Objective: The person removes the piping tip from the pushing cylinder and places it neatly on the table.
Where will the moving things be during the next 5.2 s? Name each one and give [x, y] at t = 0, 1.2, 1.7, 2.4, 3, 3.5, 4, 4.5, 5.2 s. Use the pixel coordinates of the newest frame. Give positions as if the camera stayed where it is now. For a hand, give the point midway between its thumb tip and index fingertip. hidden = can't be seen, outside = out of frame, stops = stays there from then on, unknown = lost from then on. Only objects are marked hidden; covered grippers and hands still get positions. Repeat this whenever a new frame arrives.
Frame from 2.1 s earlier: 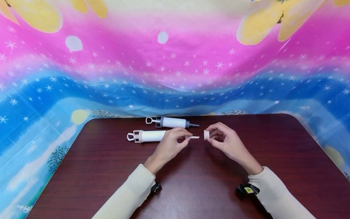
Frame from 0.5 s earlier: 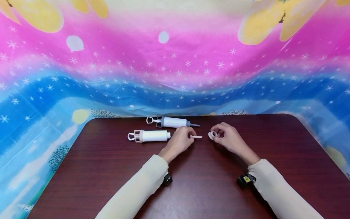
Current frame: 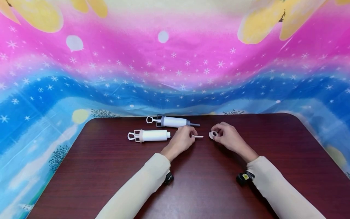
left hand: [198, 137] [198, 137] [199, 137] [199, 137] [200, 137] [200, 137] [199, 136] [197, 133] [177, 125]
right hand: [215, 134] [215, 135] [214, 135] [215, 135] [215, 135] [214, 135] [213, 134] [209, 130] [196, 127]

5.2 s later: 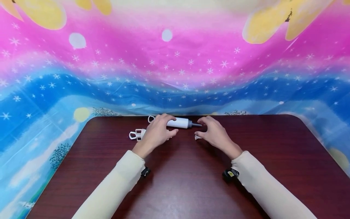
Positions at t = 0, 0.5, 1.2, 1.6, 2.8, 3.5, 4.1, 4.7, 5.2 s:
white and gray piping cylinder: [175, 123] [175, 123] [175, 122] [176, 122] [176, 122] [177, 120] [180, 123] [180, 128] [179, 131]
gray coupler ring: [190, 123] [190, 123] [190, 123] [190, 122] [189, 122] [194, 120] [198, 122] [199, 127] [199, 129]
gray piping tip: [197, 125] [197, 125] hidden hidden hidden hidden hidden hidden [204, 130]
left hand: [179, 125] [172, 122] [175, 120] [178, 120] [179, 121] [180, 120] [183, 124] [184, 129] [184, 132]
right hand: [198, 127] [191, 125] [188, 123] [186, 123] [184, 122] [187, 121] [192, 124] [193, 129] [196, 131]

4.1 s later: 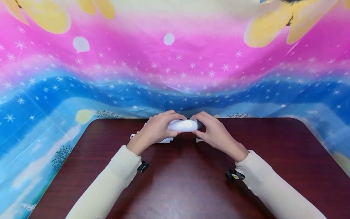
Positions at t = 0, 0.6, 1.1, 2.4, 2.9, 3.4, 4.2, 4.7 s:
white and gray piping cylinder: [181, 126] [181, 131] [180, 134] [180, 137] stops
gray coupler ring: [199, 125] [201, 130] [201, 132] [202, 136] stops
gray piping tip: hidden hidden [206, 133] [209, 137] stops
left hand: [185, 126] [185, 131] [185, 135] [185, 139] stops
right hand: [193, 126] [194, 132] [198, 133] [201, 137] stops

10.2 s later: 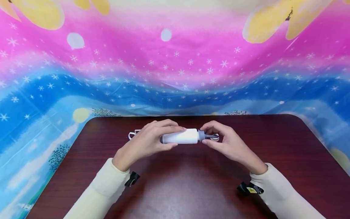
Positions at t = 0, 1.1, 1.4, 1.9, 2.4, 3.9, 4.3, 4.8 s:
white and gray piping cylinder: [178, 137] [171, 141] [163, 145] [156, 150] [154, 154] [153, 153] [153, 153] [145, 151]
left hand: [182, 139] [175, 141] [168, 145] [160, 151] [157, 154] [156, 153] [156, 152] [160, 151]

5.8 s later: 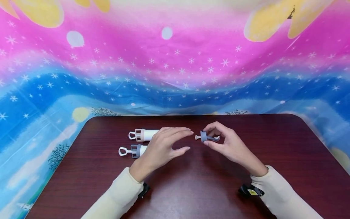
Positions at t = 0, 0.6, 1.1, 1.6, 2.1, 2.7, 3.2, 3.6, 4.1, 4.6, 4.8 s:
gray coupler ring: [203, 136] [203, 137] [202, 138] [199, 138] stops
gray piping tip: [212, 139] [211, 139] [210, 139] [207, 139] [205, 139] stops
left hand: [193, 141] [204, 140] [205, 140] [202, 139] stops

